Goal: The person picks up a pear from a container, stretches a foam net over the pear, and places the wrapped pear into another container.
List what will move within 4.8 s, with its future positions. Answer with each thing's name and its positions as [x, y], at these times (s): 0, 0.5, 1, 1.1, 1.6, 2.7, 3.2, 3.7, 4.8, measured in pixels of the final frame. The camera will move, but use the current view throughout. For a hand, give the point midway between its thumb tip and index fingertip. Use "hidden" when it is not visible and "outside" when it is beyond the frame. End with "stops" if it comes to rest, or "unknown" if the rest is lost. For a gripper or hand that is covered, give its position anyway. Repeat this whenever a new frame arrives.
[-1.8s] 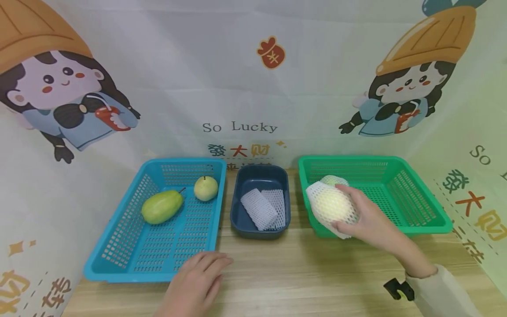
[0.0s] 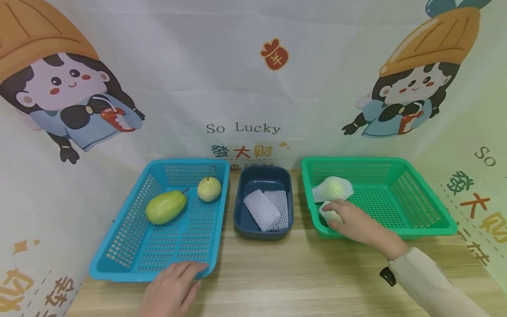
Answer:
large green pear: [166, 207] [166, 207] [166, 207] [166, 207] [166, 207] [169, 214] [170, 215] [177, 200] [274, 242]
left hand: [202, 265] [186, 242] [177, 215] [176, 210] [175, 186] [175, 203] [175, 204] [182, 189] [271, 234]
right hand: [314, 212] [315, 226] stops

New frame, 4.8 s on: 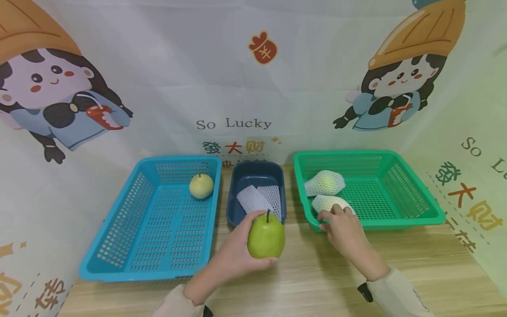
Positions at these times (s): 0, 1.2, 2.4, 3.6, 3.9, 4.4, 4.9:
large green pear: [266, 237] [274, 259] [267, 263] stops
left hand: [263, 229] [268, 251] [256, 248] [206, 257] [201, 257] stops
right hand: [309, 219] [309, 220] [307, 218] [262, 207] [260, 208] [258, 208] [255, 201]

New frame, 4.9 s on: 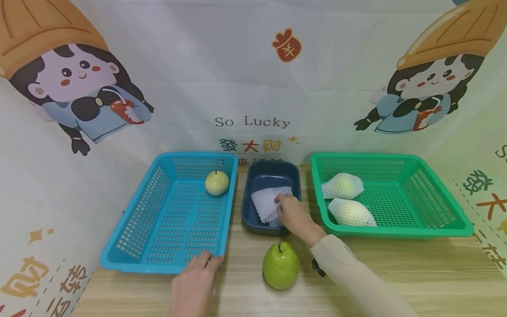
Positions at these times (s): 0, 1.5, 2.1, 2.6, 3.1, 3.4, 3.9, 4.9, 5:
large green pear: [281, 265] [281, 265] [281, 265] [281, 265] [281, 265] [281, 265] [287, 264] [322, 257] [323, 259]
white foam net sleeve: [269, 203] [297, 219] [296, 229] [300, 231] [294, 226] [295, 225] [296, 227] [324, 219] [324, 219]
left hand: [216, 254] [220, 256] [255, 235] [261, 245] [260, 248] [261, 250] [273, 253] [305, 245] [307, 245]
right hand: [270, 201] [305, 203] [305, 212] [305, 212] [300, 207] [299, 206] [296, 205] [326, 199] [327, 199]

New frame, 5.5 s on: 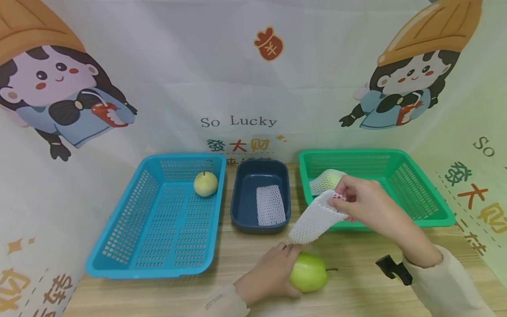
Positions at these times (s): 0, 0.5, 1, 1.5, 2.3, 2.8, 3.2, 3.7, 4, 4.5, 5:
large green pear: [305, 272] [278, 267] stops
white foam net sleeve: [318, 217] [324, 225] [314, 235] [313, 237] [318, 236] [321, 240] [320, 240] [318, 240] [318, 242] [316, 240] [310, 239]
left hand: [292, 263] [268, 262] stops
right hand: [322, 198] [327, 203] [317, 212] [319, 215] [319, 201] [295, 238] unknown

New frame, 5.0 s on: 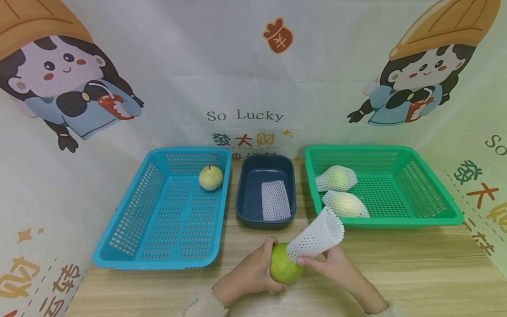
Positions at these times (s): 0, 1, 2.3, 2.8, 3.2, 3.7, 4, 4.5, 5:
white foam net sleeve: [316, 236] [294, 240] [291, 250] [313, 257] [311, 251] [308, 245] [300, 238] [296, 240] [297, 247]
right hand: [291, 240] [281, 249] [286, 241] unknown

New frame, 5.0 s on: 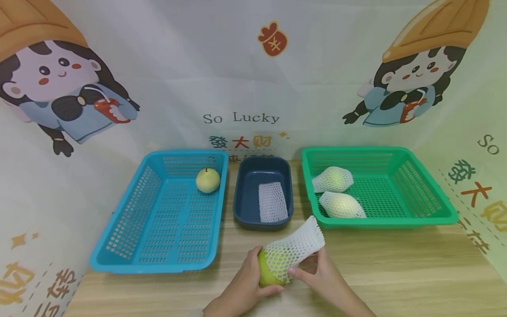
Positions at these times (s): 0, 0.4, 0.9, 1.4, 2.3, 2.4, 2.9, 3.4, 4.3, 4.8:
white foam net sleeve: [294, 248] [299, 253] [281, 247] [282, 247] [284, 251] [284, 251] [282, 252] [281, 252] [285, 255] [284, 257]
left hand: [266, 258] [266, 263] [270, 260] [270, 260] [271, 260] [271, 260] [271, 260] [267, 258] [268, 245] [266, 243]
right hand: [285, 250] [279, 244] [267, 243] [269, 245] [276, 247] [277, 247] [266, 237] [263, 240] [271, 244] [273, 251]

